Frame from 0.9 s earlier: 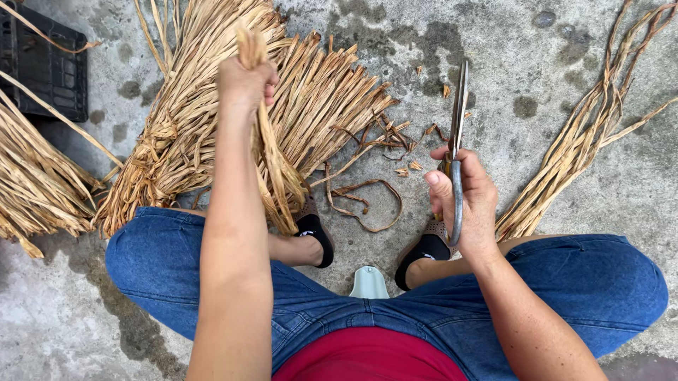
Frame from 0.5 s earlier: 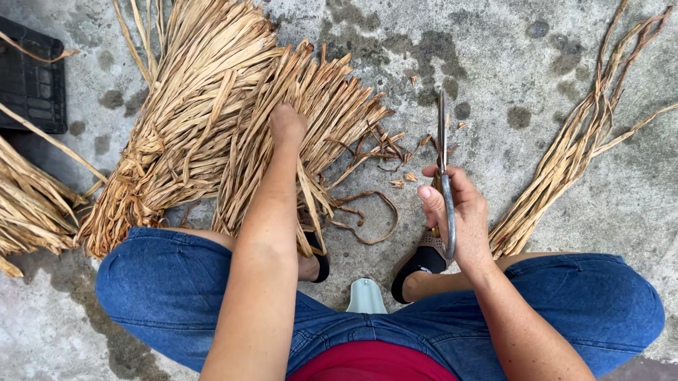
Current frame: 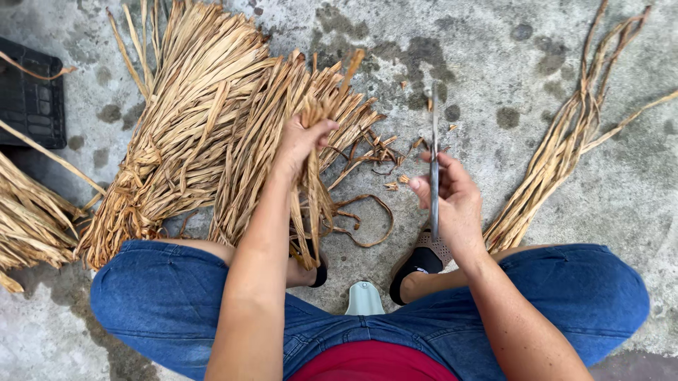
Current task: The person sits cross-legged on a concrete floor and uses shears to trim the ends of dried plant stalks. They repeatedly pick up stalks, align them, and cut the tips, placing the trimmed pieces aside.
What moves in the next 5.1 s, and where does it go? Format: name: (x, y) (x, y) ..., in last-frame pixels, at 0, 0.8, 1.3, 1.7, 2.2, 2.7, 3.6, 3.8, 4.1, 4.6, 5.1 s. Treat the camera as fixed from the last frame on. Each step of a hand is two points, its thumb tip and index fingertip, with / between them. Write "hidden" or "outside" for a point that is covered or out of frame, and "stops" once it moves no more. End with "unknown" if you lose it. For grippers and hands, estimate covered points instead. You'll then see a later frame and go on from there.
large metal shears: (434, 164) (471, 159) (467, 158) (414, 194) (413, 199) (420, 186) (438, 173) (439, 171) (457, 155) (490, 156) (477, 176)
small bunch of dried stalks: (314, 169) (360, 193) (375, 186) (360, 171) (369, 173) (374, 174) (313, 182) (315, 183) (340, 178) (376, 183) (384, 192)
left hand: (333, 125)/(330, 120) (384, 188)/(389, 171) (404, 188)/(397, 166) (383, 171)/(378, 147) (393, 175)/(387, 159) (395, 171)/(392, 163) (311, 126)/(296, 126) (316, 130)/(302, 127) (360, 152)/(362, 145) (402, 195)/(393, 177) (410, 203)/(404, 178)
right hand: (412, 178)/(424, 154) (426, 184)/(457, 147) (421, 193)/(449, 150) (384, 224)/(411, 165) (386, 227)/(406, 172) (394, 208)/(405, 180) (417, 185)/(415, 175) (416, 183)/(415, 173) (419, 175)/(435, 154) (429, 177)/(465, 148) (416, 195)/(453, 161)

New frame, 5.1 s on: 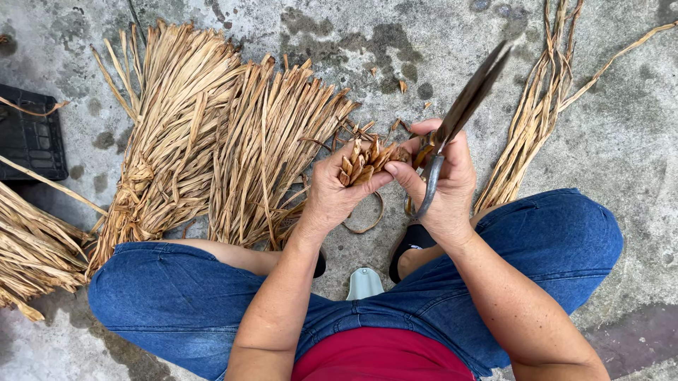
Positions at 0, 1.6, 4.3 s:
large metal shears: (443, 138) (402, 143) (382, 37)
small bunch of dried stalks: (360, 169) (373, 154) (274, 144)
left hand: (388, 177)/(379, 154) (399, 162)/(379, 111) (345, 136)/(342, 139)
right hand: (389, 166)/(418, 127) (358, 189)/(382, 136) outside

